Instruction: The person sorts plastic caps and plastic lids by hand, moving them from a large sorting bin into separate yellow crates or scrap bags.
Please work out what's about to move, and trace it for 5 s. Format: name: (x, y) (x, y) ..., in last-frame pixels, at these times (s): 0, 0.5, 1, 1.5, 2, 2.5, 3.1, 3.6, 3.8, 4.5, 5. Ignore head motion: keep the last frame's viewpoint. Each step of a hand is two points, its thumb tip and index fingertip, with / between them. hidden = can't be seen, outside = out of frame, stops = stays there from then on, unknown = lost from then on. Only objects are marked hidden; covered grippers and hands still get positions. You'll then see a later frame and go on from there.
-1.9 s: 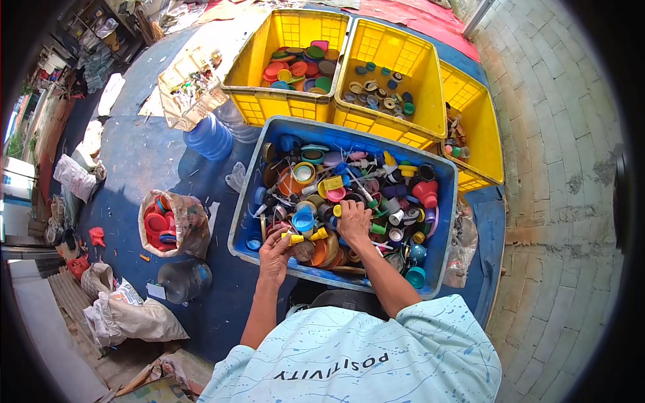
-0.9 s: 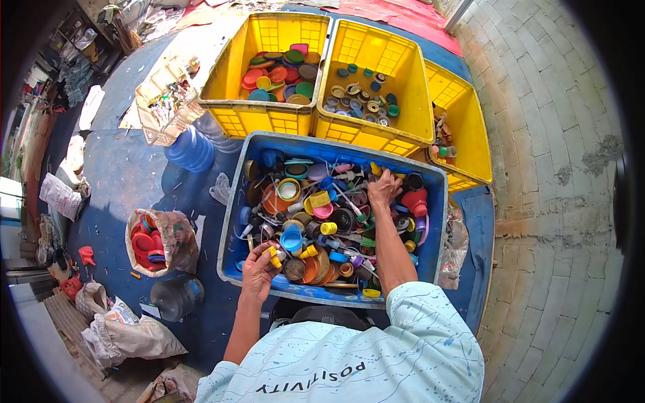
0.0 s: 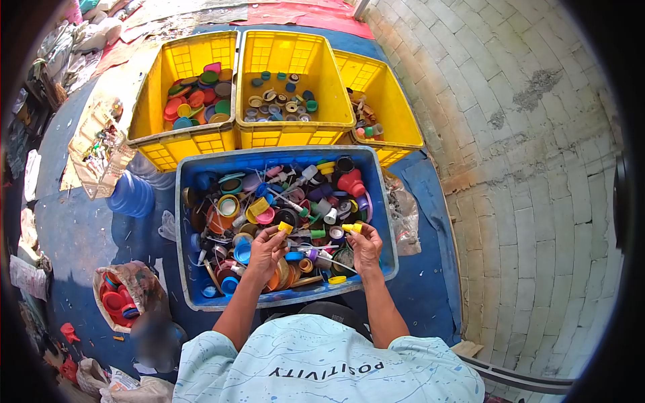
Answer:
yellow nozzle cap: (285, 229) (364, 204) (411, 168) (419, 123) hidden hidden hidden hidden hidden hidden hidden
yellow nozzle cap: (353, 229) (401, 207) (415, 181) (406, 125) hidden hidden hidden hidden hidden hidden hidden
light blue cup-shaped cap: (243, 250) (243, 250) (243, 250) (243, 250) (243, 250) (243, 250) (243, 250) (245, 250) (243, 251) (258, 299) (269, 266)
left hand: (281, 232)/(280, 227) (357, 211)/(354, 208) (407, 176)/(403, 175) (400, 136)/(394, 137) (330, 227)/(332, 226) (312, 256)/(313, 258) (257, 271)/(253, 270) (256, 258)/(246, 256) (253, 260)/(246, 263) (266, 311)/(267, 310) (280, 279)/(279, 277)
right hand: (354, 232)/(360, 224) (408, 208)/(402, 203) (421, 179)/(416, 177) (415, 152)/(409, 152) (400, 208)/(398, 205) (366, 228)/(368, 221) (321, 237)/(320, 227) (328, 250)/(326, 241) (328, 256)/(327, 248) (296, 260)/(297, 253) (313, 247)/(311, 248)

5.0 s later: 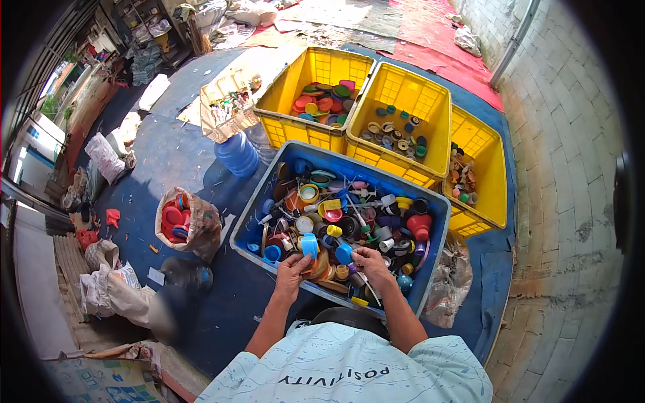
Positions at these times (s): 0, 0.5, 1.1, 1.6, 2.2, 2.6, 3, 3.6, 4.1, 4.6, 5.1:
light blue cup-shaped cap: (308, 245) (366, 197) (416, 135) hidden hidden hidden hidden hidden hidden hidden hidden
blue round cap: (344, 254) (395, 217) (424, 136) hidden hidden hidden hidden hidden hidden hidden hidden
large tan lid: hidden hidden hidden hidden (339, 285) (341, 285) (334, 253) (322, 252) (267, 287) (188, 289) (153, 256)
large green lid: hidden hidden hidden hidden hidden (378, 290) (375, 254) (373, 246) (307, 255) (222, 263) (181, 236)
left hand: (308, 256)/(310, 256) (364, 204)/(363, 206) (402, 142)/(394, 143) (338, 263)/(335, 261) (340, 291)/(341, 277) (339, 285)/(334, 279) (323, 248)/(322, 247) (312, 258)/(311, 254) (264, 292)/(260, 288) (182, 294)/(186, 291) (150, 263)/(153, 261)
right hand: (353, 254)/(351, 254) (407, 221)/(406, 220) (431, 161)/(428, 160) (413, 271)/(413, 268) (389, 284)/(385, 277) (387, 284)/(386, 279) (391, 247)/(394, 242) (384, 250)/(386, 249) (317, 260)/(314, 263) (224, 270)/(223, 273) (179, 237)/(184, 239)

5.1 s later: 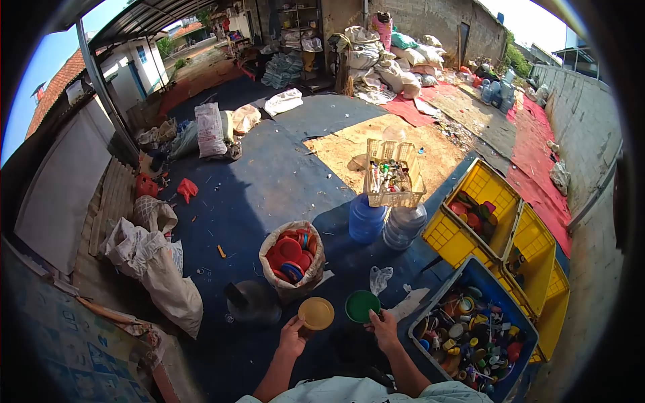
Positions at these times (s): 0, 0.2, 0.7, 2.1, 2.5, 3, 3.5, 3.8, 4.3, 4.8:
large tan lid: (316, 313) (325, 284) (415, 211) (498, 222) hidden hidden hidden hidden hidden hidden
large green lid: (362, 306) (360, 266) (447, 224) (526, 253) stops
shallow black lid: hidden hidden hidden hidden hidden (477, 331) (477, 331) (481, 330) (476, 345) (469, 351)
left hand: (303, 317)/(304, 313) (312, 288)/(313, 286) (402, 209)/(401, 210) (474, 209)/(473, 217) (474, 271)/(472, 278) (470, 330)/(466, 328) (479, 330)/(474, 319) (483, 329)/(478, 322) (476, 349)/(473, 346) (471, 355)/(468, 352)
right hand: (372, 311)/(369, 312) (369, 272)/(366, 275) (450, 234)/(445, 238) (460, 230)/(458, 237) (437, 311)/(428, 309) outside (484, 401)/outside (496, 387)/(488, 392) (497, 352)/(496, 351) (492, 342)/(492, 339)

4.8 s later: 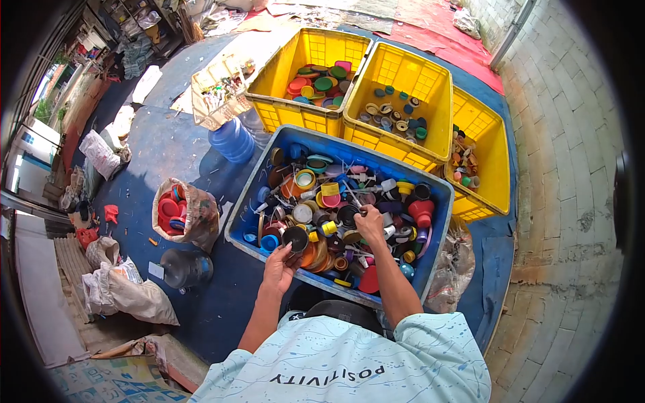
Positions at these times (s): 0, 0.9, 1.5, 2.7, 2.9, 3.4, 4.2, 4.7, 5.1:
shallow black lid: (294, 239) (323, 224) (316, 222) (271, 212) (266, 217) (280, 221) (294, 235) (269, 142) (275, 74)
deep black cap: (349, 215) (366, 238) (372, 250) hidden hidden hidden hidden hidden hidden
small gold lid with cream inside: (352, 237) (352, 237) (352, 237) (350, 230) (350, 231) (354, 226) (337, 232) (306, 158) (304, 76)
left hand: (290, 245)/(290, 241) (316, 228)/(317, 225) (309, 228)/(308, 223) (261, 212)/(265, 211) (255, 218)/(260, 216) (270, 224)/(274, 220) (287, 241)/(288, 238) (259, 143)/(263, 144) (263, 74)/(270, 82)
right hand: (359, 214)/(363, 209) (367, 251)/(369, 236) (362, 260)/(380, 252) (343, 235)/(349, 224) (347, 236)/(351, 227) (356, 229)/(358, 220) (347, 234)/(342, 231) (304, 155)/(304, 155) (307, 86)/(313, 93)

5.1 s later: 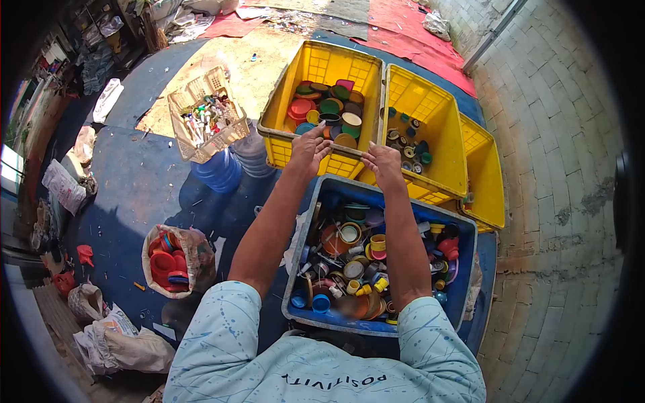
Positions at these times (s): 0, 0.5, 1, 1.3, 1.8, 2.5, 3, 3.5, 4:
gold-rimmed lid with white inside: (354, 270) (354, 270) (354, 270) (354, 270) (354, 270) (352, 269) (358, 290) (341, 306) (309, 352)
left hand: (320, 121)/(322, 129) (317, 242)/(322, 239) (350, 323)/(352, 316) (354, 340)/(356, 334) (327, 341)/(331, 334) (326, 304)/(330, 299) (359, 305)/(351, 291) (343, 318)/(341, 312) (312, 368)/(310, 361)
right hand: (371, 141)/(370, 145) (388, 240)/(388, 234) (391, 289)/(391, 279) (382, 289)/(381, 278) (358, 277)/(352, 265) (359, 275)/(358, 263) (367, 295)/(369, 287) (365, 266)/(364, 255) (361, 279)/(360, 270)

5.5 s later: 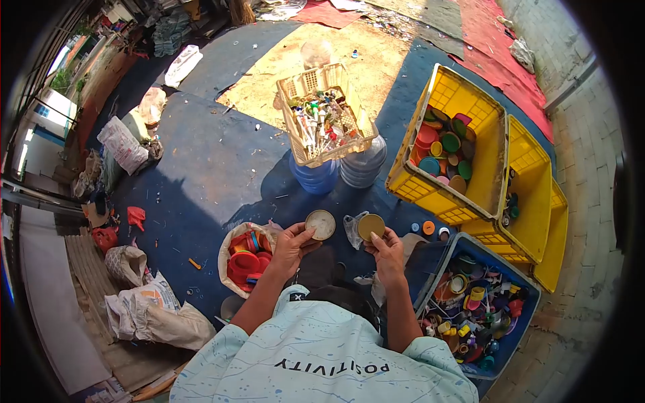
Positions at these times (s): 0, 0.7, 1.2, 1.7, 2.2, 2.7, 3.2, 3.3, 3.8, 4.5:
gold-rimmed lid with white inside: (319, 225) (427, 122) (472, 114) hidden hidden hidden hidden hidden hidden hidden
olive gold lid: (371, 227) (452, 153) (489, 126) hidden hidden hidden hidden hidden hidden hidden
left hand: (312, 229)/(315, 225) (423, 117)/(423, 121) (469, 109)/(467, 113) (447, 137)/(447, 144) (396, 191)/(393, 197) (432, 269)/(429, 273) (430, 361)/(427, 362) (431, 358)/(429, 358) (428, 305)/(430, 306) (444, 316)/(444, 317)
right hand: (374, 234)/(375, 227) (453, 159)/(454, 160) (491, 129)/(488, 133) (466, 169)/(465, 170) (429, 229)/(433, 227) (423, 335)/(431, 329) (437, 394)/(439, 389) (447, 385)/(450, 380) (454, 318)/(451, 312) (462, 318)/(459, 314)

